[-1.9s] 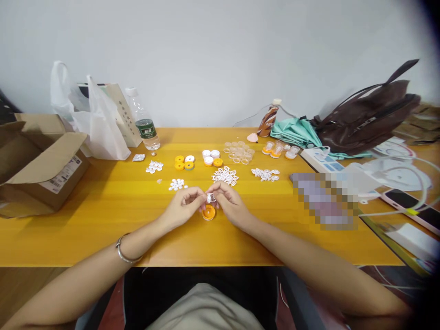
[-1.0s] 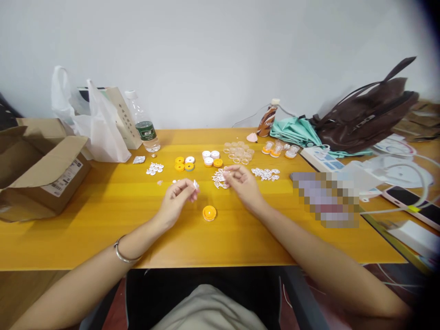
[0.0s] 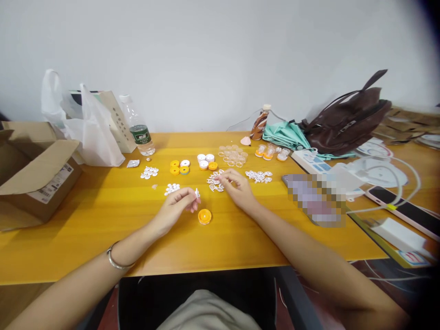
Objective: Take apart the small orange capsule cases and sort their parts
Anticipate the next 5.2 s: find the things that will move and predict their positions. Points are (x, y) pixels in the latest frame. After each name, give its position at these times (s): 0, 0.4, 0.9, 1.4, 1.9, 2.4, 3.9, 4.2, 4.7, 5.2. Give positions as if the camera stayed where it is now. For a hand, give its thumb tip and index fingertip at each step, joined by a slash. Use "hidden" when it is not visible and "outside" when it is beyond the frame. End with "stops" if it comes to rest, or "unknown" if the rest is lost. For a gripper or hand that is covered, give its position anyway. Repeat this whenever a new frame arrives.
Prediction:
orange round cap: (204, 216) (204, 216) (204, 216) (204, 216) (203, 217) (203, 216) (217, 162) stops
white plastic insert: (197, 193) (200, 200) (237, 163) (266, 175) hidden hidden hidden hidden hidden hidden
left hand: (196, 195)/(198, 202) (201, 202)/(199, 213) (203, 200)/(202, 206) (202, 202)/(202, 207) (206, 228)/(205, 211) (203, 226)/(202, 214) (200, 225)/(205, 213) (201, 224)/(205, 213) (202, 225)/(206, 213) (202, 221)/(203, 218)
right hand: (218, 179)/(213, 182) (201, 206)/(201, 203) (238, 165)/(239, 167) (266, 174)/(271, 178) (211, 218)/(214, 201) (203, 228)/(207, 214) (220, 164)/(220, 164) (223, 161)/(220, 159) (209, 229)/(209, 211) (208, 226)/(203, 214)

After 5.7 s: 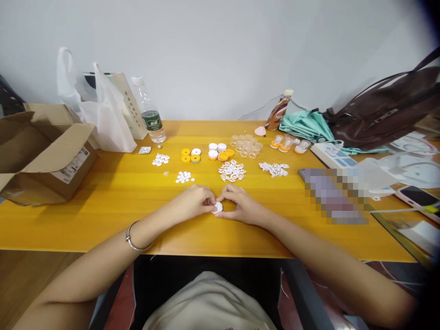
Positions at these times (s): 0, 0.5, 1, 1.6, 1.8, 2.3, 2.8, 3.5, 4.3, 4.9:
white and orange capsule base: (218, 208) (218, 207) (218, 205) (219, 207) (218, 206) (217, 205) (217, 204) (217, 204) (226, 191) (221, 190)
tiny white plastic piece: (214, 204) (214, 202) (189, 175) hidden hidden hidden hidden hidden hidden hidden
tiny white plastic piece: hidden hidden hidden hidden hidden (209, 187) (189, 176) (187, 177) hidden hidden
left hand: (217, 208)/(216, 207) (210, 200)/(208, 200) (189, 177)/(186, 181) (222, 207)/(220, 207) (221, 209)/(216, 207) (207, 190)/(204, 190) (188, 183)/(184, 184) (188, 184)/(183, 186) (215, 201)/(218, 201) (213, 194)/(217, 194)
right hand: (217, 217)/(217, 205) (217, 215)/(217, 204) (217, 214)/(218, 202) (215, 215)/(222, 203) (215, 214)/(224, 203) (216, 216)/(220, 203) (217, 213)/(218, 202) (218, 212)/(218, 202) (224, 197)/(227, 186) (222, 197)/(219, 183)

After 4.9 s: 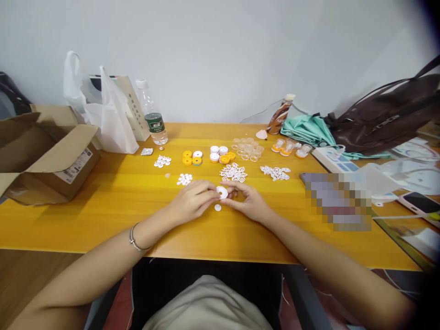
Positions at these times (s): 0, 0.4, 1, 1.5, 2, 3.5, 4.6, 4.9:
white and orange capsule base: (222, 192) (187, 157) stops
small white disc: (218, 207) (218, 207) (218, 207) (193, 188) (171, 171) hidden hidden hidden
white and orange capsule base: (301, 153) (301, 153) (301, 153) (302, 152) (302, 145) (221, 195) (215, 200) (216, 200)
clear capsule cover: (305, 148) (305, 148) (305, 148) (306, 147) (309, 139) (228, 188) (220, 191) (220, 190)
left hand: (214, 196)/(218, 197) (185, 158)/(186, 161) (207, 179)/(210, 178) (218, 209)/(221, 212) (173, 177)/(176, 176) (228, 203)/(214, 200) (223, 204)/(214, 208) (222, 203)/(215, 208)
right hand: (223, 200)/(220, 186) (229, 188)/(226, 187) (247, 172)/(244, 174) (302, 149)/(304, 142) (302, 143)/(306, 139) (219, 194)/(229, 184) (220, 196)/(223, 177) (218, 197)/(222, 182)

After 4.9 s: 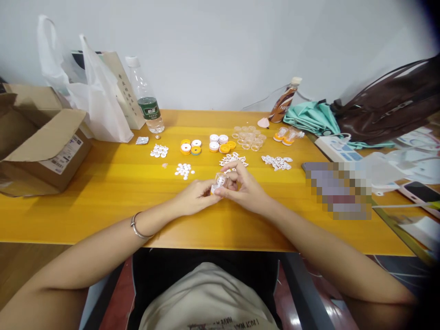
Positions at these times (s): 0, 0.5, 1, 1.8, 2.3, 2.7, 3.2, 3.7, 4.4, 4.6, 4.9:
clear capsule cover: (221, 180) (221, 178) (223, 183) (225, 187) (226, 187) (225, 187) (259, 139) (264, 142) hidden hidden hidden
white plastic insert: (220, 182) (220, 181) (222, 184) (224, 188) (223, 188) (221, 189) (221, 186) (219, 190) (221, 184) (221, 182) (221, 179)
left hand: (222, 194)/(215, 198) (222, 194)/(214, 197) (222, 197)/(215, 197) (221, 201)/(216, 200) (222, 202)/(217, 202) (220, 201)/(215, 200) (220, 198)/(213, 197) (220, 203)/(225, 188) (223, 196)/(222, 190) (224, 194)/(223, 194) (220, 188)/(226, 187)
right hand: (218, 187)/(223, 171) (219, 186)/(223, 167) (218, 190)/(220, 177) (219, 192)/(221, 186) (221, 194)/(223, 186) (218, 192)/(222, 184) (262, 143)/(268, 137) (263, 148)/(270, 143) (230, 177)/(227, 173) (220, 187)/(217, 183) (220, 182)/(219, 177)

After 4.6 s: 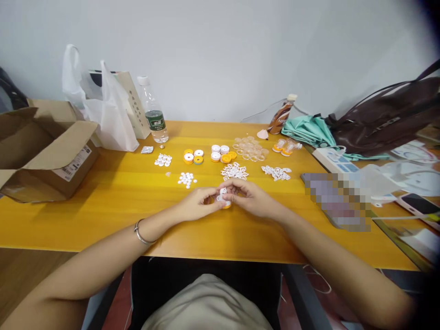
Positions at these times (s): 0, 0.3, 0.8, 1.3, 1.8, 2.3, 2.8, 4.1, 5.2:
white and orange capsule base: (224, 203) (224, 201) (219, 202) (217, 207) stops
white plastic insert: (223, 192) (224, 189) (235, 170) (229, 169) (220, 182) stops
left hand: (227, 204)/(225, 204) (223, 198)/(228, 196) (224, 207)/(227, 203) (217, 218)/(221, 205) (219, 191)/(224, 181) (218, 190)/(219, 182) (219, 183)/(220, 184) (218, 188)/(223, 187) (220, 191)/(217, 183)
right hand: (223, 197)/(219, 192) (222, 192)/(222, 187) (234, 169)/(234, 169) (232, 173)/(224, 162) (223, 185)/(228, 182) (219, 187)/(222, 179) (220, 185)/(223, 182) (221, 188)/(223, 185) (228, 185)/(226, 184)

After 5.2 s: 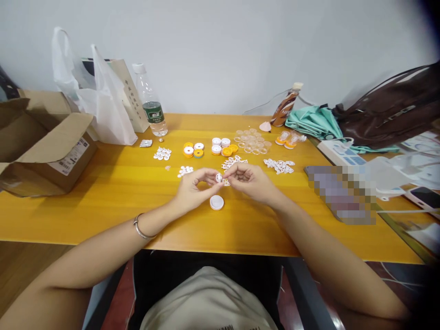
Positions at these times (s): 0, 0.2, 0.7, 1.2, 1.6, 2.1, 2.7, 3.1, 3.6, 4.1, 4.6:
white plastic insert: (219, 177) (208, 168) (211, 169) (220, 178) (224, 183) (220, 184) (218, 178) (214, 174) (209, 167) (212, 172) (223, 171)
white perforated plastic plate: (225, 182) (239, 162) (235, 173) hidden hidden hidden hidden hidden hidden hidden hidden
white perforated plastic plate: hidden hidden hidden hidden hidden hidden (223, 181) (222, 177) (231, 170) hidden hidden
left hand: (220, 184)/(217, 176) (211, 176)/(209, 169) (213, 173)/(218, 165) (220, 182)/(217, 172) (220, 181)/(220, 192) (223, 179)/(220, 191) (219, 178)/(217, 189) (212, 172)/(210, 183) (209, 169)/(208, 180) (213, 179)/(205, 189) (218, 177)/(219, 190)
right hand: (228, 178)/(226, 177) (241, 164)/(240, 161) (236, 168)/(236, 169) (224, 183)/(218, 175) (224, 188)/(223, 178) (221, 179)/(224, 180) (225, 178)/(223, 174) (223, 176)/(229, 175) (232, 170)/(234, 171) (224, 173)/(220, 172) (225, 172)/(227, 173)

